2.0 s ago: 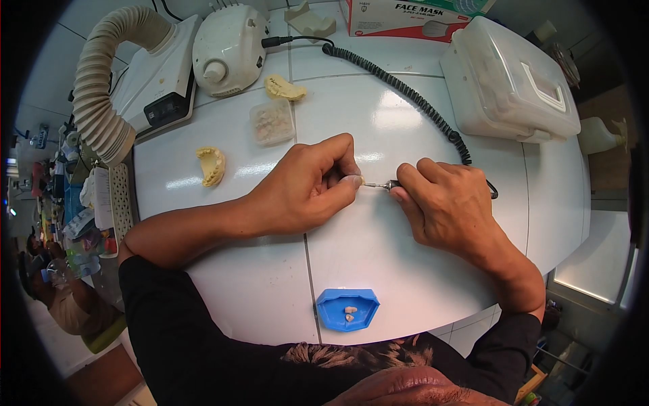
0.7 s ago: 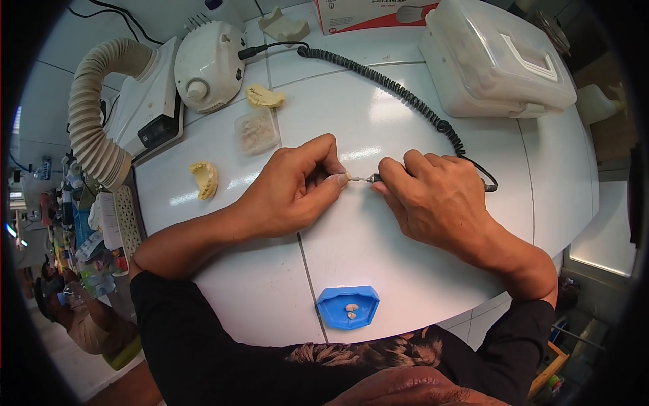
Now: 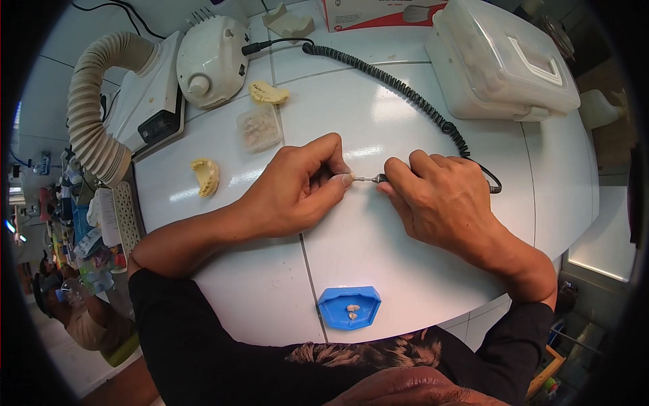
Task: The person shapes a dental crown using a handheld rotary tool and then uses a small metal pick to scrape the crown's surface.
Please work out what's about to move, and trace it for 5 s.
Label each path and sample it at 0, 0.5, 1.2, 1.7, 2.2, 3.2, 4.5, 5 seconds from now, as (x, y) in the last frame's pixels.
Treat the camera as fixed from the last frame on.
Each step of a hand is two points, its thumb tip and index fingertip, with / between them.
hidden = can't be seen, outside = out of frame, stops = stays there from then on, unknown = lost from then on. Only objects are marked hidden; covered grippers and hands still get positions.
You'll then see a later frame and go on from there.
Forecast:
small ivory dental crown: (352, 178) (353, 179) (352, 178) (346, 158) (338, 137) (347, 159) (343, 173) (343, 168)
black corded rotary handpiece: (380, 178) (380, 177) (381, 179) (389, 165) (383, 162) (390, 171) (397, 178) (395, 179)
left hand: (344, 184)/(333, 182) (345, 184)/(334, 182) (344, 184)/(335, 181) (343, 161)/(352, 152) (346, 142)/(349, 123) (345, 163)/(347, 144) (339, 185)/(347, 163) (335, 180)/(345, 160)

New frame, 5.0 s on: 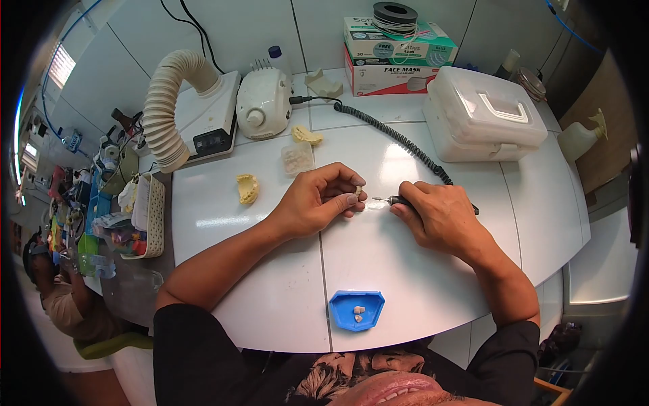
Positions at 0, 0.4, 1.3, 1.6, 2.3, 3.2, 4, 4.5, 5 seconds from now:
small ivory dental crown: (359, 191) (360, 198) (361, 202) stops
left hand: (353, 198)/(361, 186) (359, 208)/(362, 193) (359, 213)/(361, 201) (361, 215)/(362, 205) (360, 214)/(357, 207) (357, 215)/(359, 209) stops

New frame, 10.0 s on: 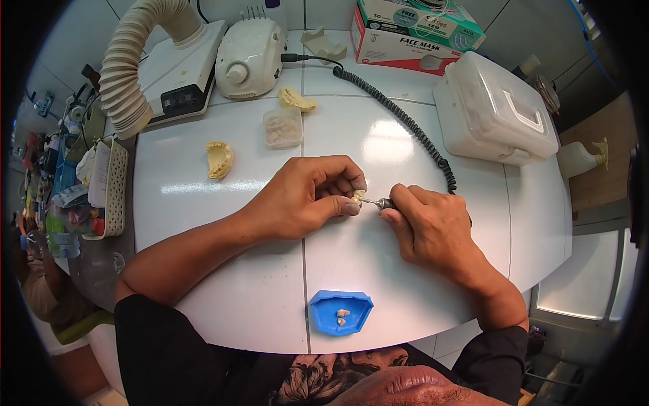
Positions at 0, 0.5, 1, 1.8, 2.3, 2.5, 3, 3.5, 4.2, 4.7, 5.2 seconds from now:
left hand: (344, 206)/(358, 194) (349, 207)/(359, 192) (355, 208)/(356, 189) (355, 216)/(352, 199) stops

